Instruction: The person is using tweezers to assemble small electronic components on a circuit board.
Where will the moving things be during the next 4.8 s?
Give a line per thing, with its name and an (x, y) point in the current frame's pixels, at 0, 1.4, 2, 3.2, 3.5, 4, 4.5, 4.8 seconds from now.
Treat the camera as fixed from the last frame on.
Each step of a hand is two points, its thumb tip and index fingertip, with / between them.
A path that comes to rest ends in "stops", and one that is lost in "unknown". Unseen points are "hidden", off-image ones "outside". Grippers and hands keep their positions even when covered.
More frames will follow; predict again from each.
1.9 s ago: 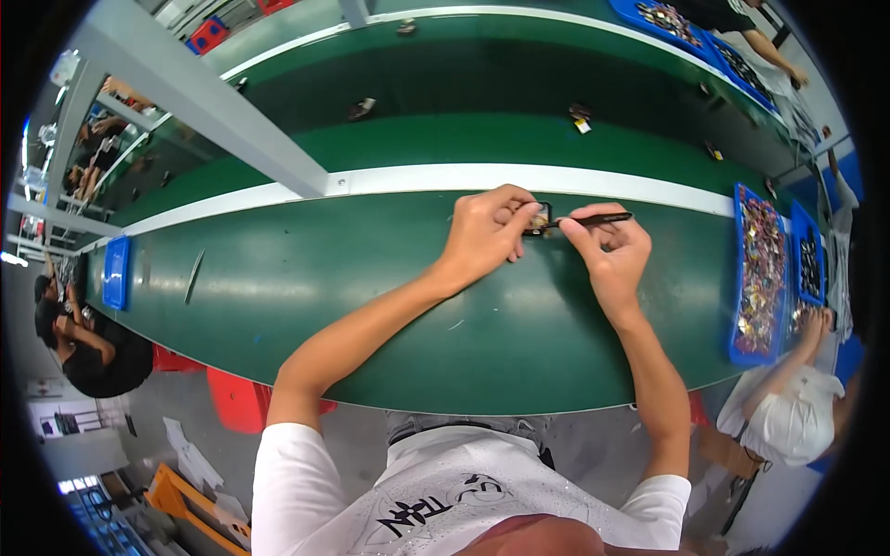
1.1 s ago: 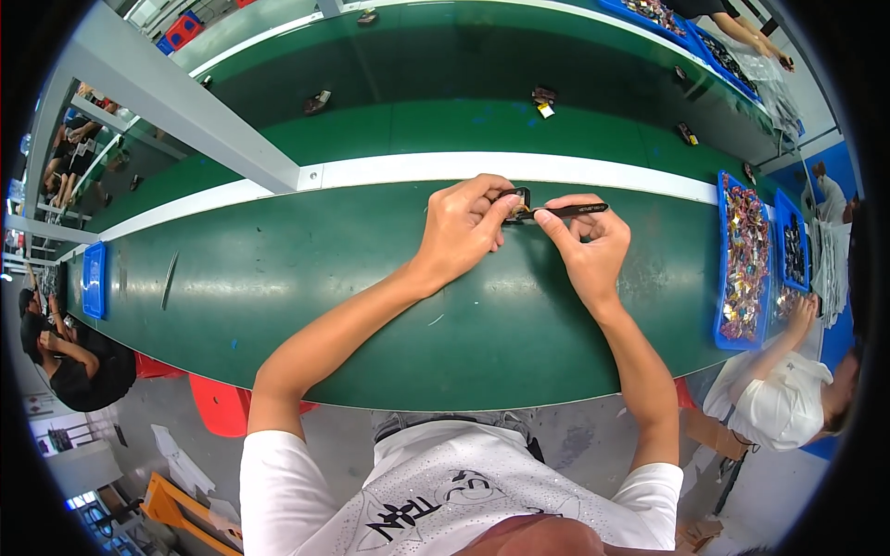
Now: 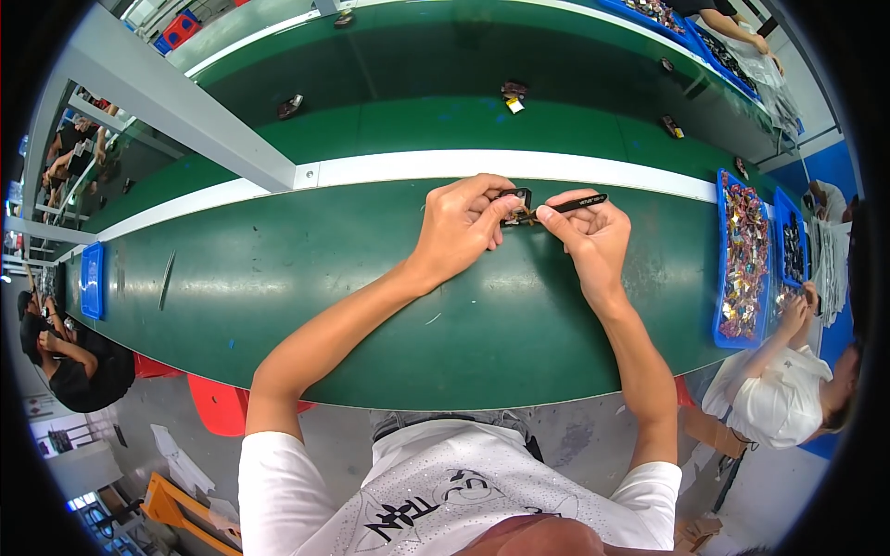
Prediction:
black tweezers: (572, 204) (573, 219) (573, 222) (578, 217) (572, 223) (570, 238) (562, 237) (591, 207)
small circuit module in black housing: (516, 207) (521, 205) (521, 204) (527, 201) (529, 206) (534, 209) (534, 210) (412, 93)
left hand: (513, 200)/(513, 192) (511, 196)/(516, 188) (513, 195)/(517, 188) (508, 192)/(515, 185) (510, 195)/(518, 188) (515, 198)/(522, 191) (525, 203)/(526, 193) (394, 87)/(392, 83)
right hand: (543, 211)/(551, 204) (545, 216)/(551, 215) (545, 218)/(552, 224) (549, 217)/(557, 208) (543, 224)/(551, 214) (546, 229)/(551, 234) (543, 229)/(547, 232) (574, 201)/(584, 197)

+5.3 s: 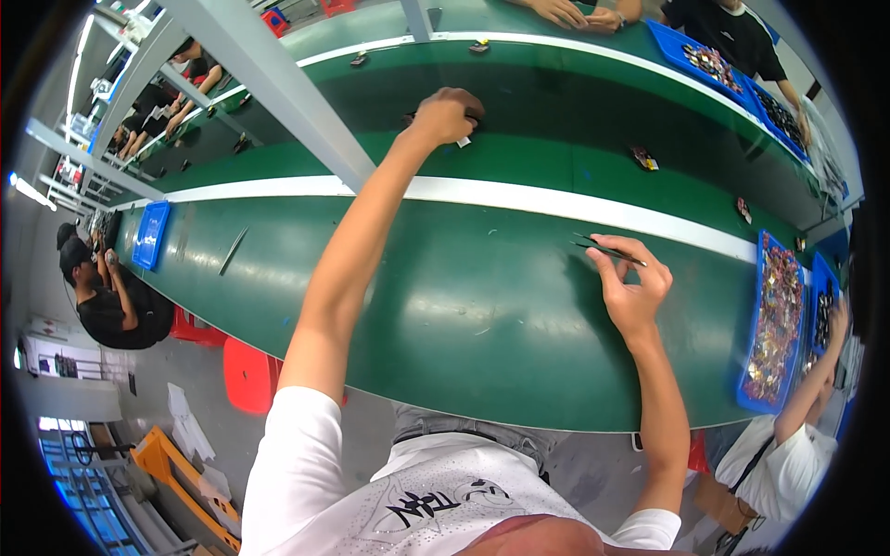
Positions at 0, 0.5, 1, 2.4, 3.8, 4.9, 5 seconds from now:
black tweezers: (610, 252) (611, 248) (629, 244) (618, 253) (626, 275) (655, 255) (649, 258)
small circuit module in black housing: (466, 133) (455, 144) (541, 219) (573, 241) (600, 245) (614, 242) (613, 243)
left hand: (470, 118)/(477, 108) (463, 129)/(460, 126) (547, 208)/(541, 209) (562, 234)/(558, 235) (583, 239)/(583, 229) (593, 237)/(592, 227) (591, 236)/(590, 227)
right hand: (596, 249)/(603, 243) (596, 245)/(604, 239) (607, 246)/(616, 237) (595, 253)/(603, 250) (606, 271)/(612, 265) (632, 253)/(640, 248) (625, 257)/(633, 252)

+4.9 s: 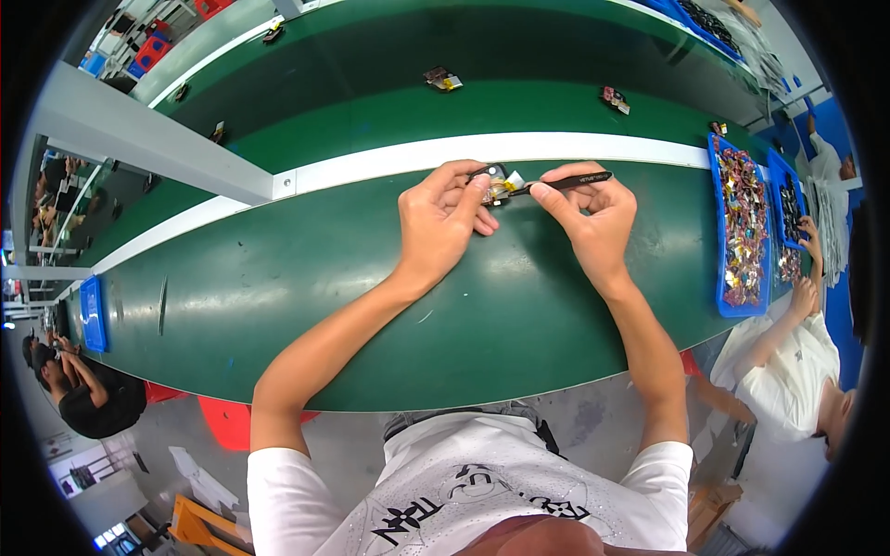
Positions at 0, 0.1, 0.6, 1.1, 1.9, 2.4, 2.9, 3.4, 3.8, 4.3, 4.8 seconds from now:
black tweezers: (567, 182) (562, 188) (563, 185) (565, 183) (563, 197) (565, 203) (569, 200) (573, 196) (575, 197) (581, 196) (584, 195)
small circuit module in black housing: (495, 185) (496, 186) (503, 188) (506, 192) (508, 189) (508, 188) (511, 188) (512, 185) (513, 183) (519, 183) (521, 183)
left hand: (486, 180)/(486, 168) (484, 180)/(484, 168) (492, 183)/(493, 170) (497, 185)/(501, 176) (498, 182)/(500, 177) (498, 184)/(498, 173) (500, 182)/(502, 175) (501, 182)/(503, 172) (499, 181)/(501, 171) (503, 179)/(507, 168) (506, 178)/(508, 168)
right hand: (538, 186)/(548, 178) (531, 193)/(541, 185) (530, 193)/(540, 185) (535, 191)/(543, 183) (534, 199)/(541, 191) (535, 202)/(542, 202) (538, 200)/(547, 196) (541, 196)/(549, 190) (544, 197)/(552, 193) (550, 195)/(557, 193) (554, 195)/(559, 190)

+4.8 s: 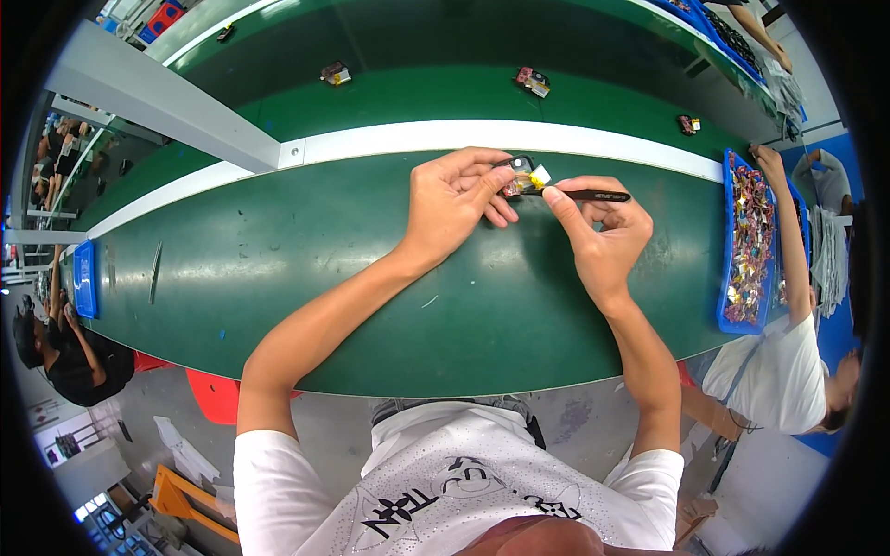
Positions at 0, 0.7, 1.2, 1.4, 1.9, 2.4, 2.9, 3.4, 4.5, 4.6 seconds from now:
black tweezers: (585, 195) (585, 194) (579, 199) (580, 196) (591, 195) (591, 186) (596, 187) (608, 181) (625, 184) (624, 182)
small circuit module in black housing: (523, 177) (523, 181) (519, 189) (520, 189) (525, 183) (527, 181) (531, 182) (539, 178) (564, 182) (565, 179)
left hand: (508, 170)/(511, 160) (511, 170)/(516, 165) (513, 171)/(517, 178) (513, 172)/(518, 179) (513, 169)/(521, 173) (517, 170)/(525, 165) (523, 172)/(529, 165) (528, 172)/(541, 160) (549, 170)/(560, 170) (554, 173)/(564, 172)
right hand: (555, 192)/(561, 188) (555, 191)/(561, 185) (549, 199)/(554, 195) (549, 196)/(555, 191) (560, 192)/(566, 186) (563, 185)/(567, 180) (568, 188)/(571, 183) (585, 178)/(588, 174) (601, 178)/(604, 172) (603, 181)/(605, 175)

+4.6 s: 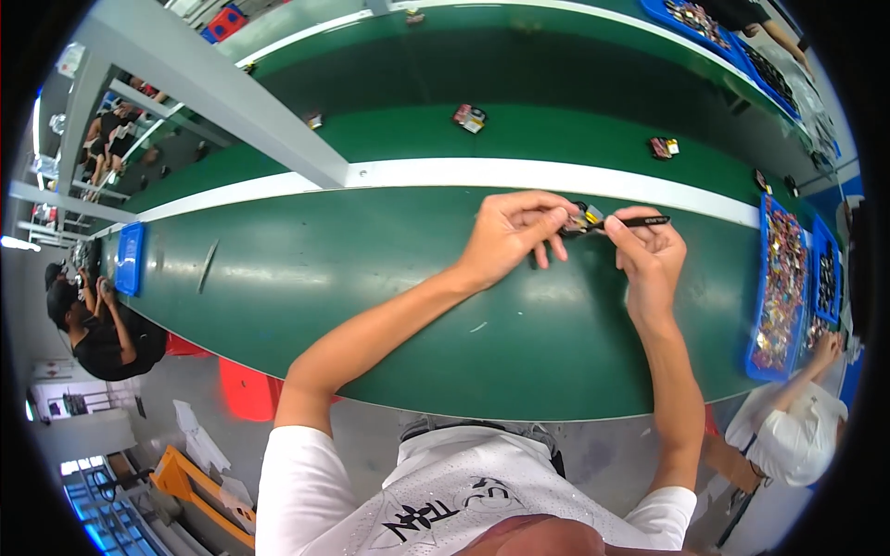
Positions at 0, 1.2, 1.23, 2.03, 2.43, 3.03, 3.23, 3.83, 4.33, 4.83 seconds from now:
black tweezers: (631, 222) (647, 250) (647, 250) (659, 248) (653, 253) (653, 248) (676, 240) (701, 231) stops
small circuit module in black housing: (580, 218) (598, 213) (599, 213) (619, 226) (621, 226) (586, 209) (606, 240) (623, 251) stops
small circuit module in black housing: (314, 122) (314, 122) (314, 122) (314, 122) (314, 122) (314, 122) (314, 122) (314, 122) (366, 173) (457, 268)
left hand: (560, 211)/(574, 211) (587, 205)/(592, 209) (588, 205)/(593, 209) (606, 221)/(611, 223) (611, 234)/(611, 224) (582, 199)/(573, 185) (605, 231)/(598, 213) (268, 136)/(264, 137) (275, 119)/(275, 129) (462, 252)/(450, 247)
right hand: (609, 220)/(614, 215) (616, 239)/(609, 232) (614, 239)/(609, 232) (622, 244)/(616, 243) (616, 255)/(620, 267) (622, 248)/(625, 249) (640, 235)/(643, 236) (677, 218)/(671, 218) (674, 224)/(671, 223) (674, 226)/(671, 225)

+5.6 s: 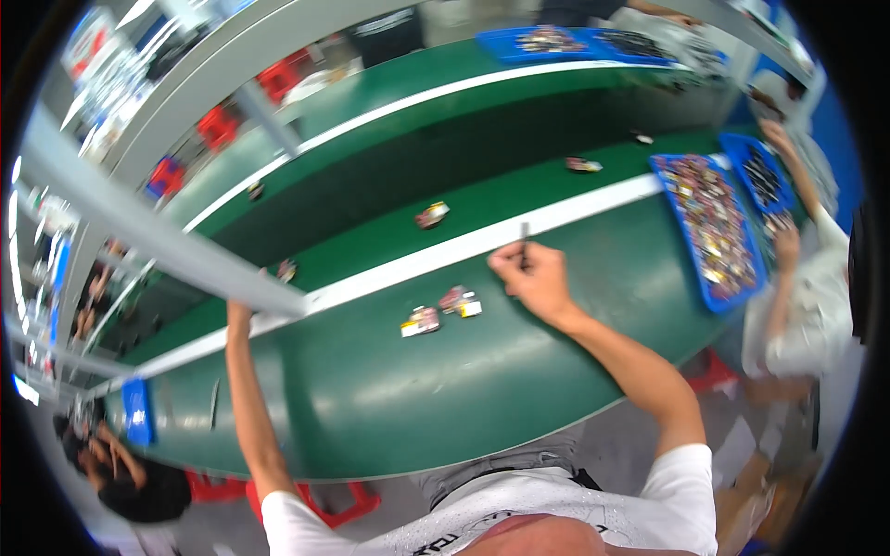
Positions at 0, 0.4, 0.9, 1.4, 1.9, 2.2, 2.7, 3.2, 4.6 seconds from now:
black tweezers: (524, 250) (505, 254) (505, 256) (519, 254) (524, 253) (509, 255) (506, 258) (531, 247) (582, 231)
small circuit module in black housing: (286, 270) (266, 280) (237, 335) (367, 370) (386, 358) stops
small circuit module in black housing: (432, 214) (432, 214) (432, 214) (432, 214) (432, 214) (432, 214) (377, 237) (467, 226) (520, 190)
left hand: (261, 274)/(261, 280) (257, 265)/(253, 277) (224, 324)/(223, 326) (363, 359)/(359, 355) (362, 235)/(360, 239) (360, 235)/(358, 240) (356, 234)/(354, 240) (448, 222)/(447, 216) (506, 194)/(504, 180)
right hand: (495, 259)/(497, 262) (485, 264)/(483, 266) (486, 265)/(485, 269) (489, 260)/(490, 262) (495, 261)/(495, 263) (485, 263)/(486, 267) (481, 261)/(482, 266) (513, 233)/(502, 264) (548, 215)/(547, 213)

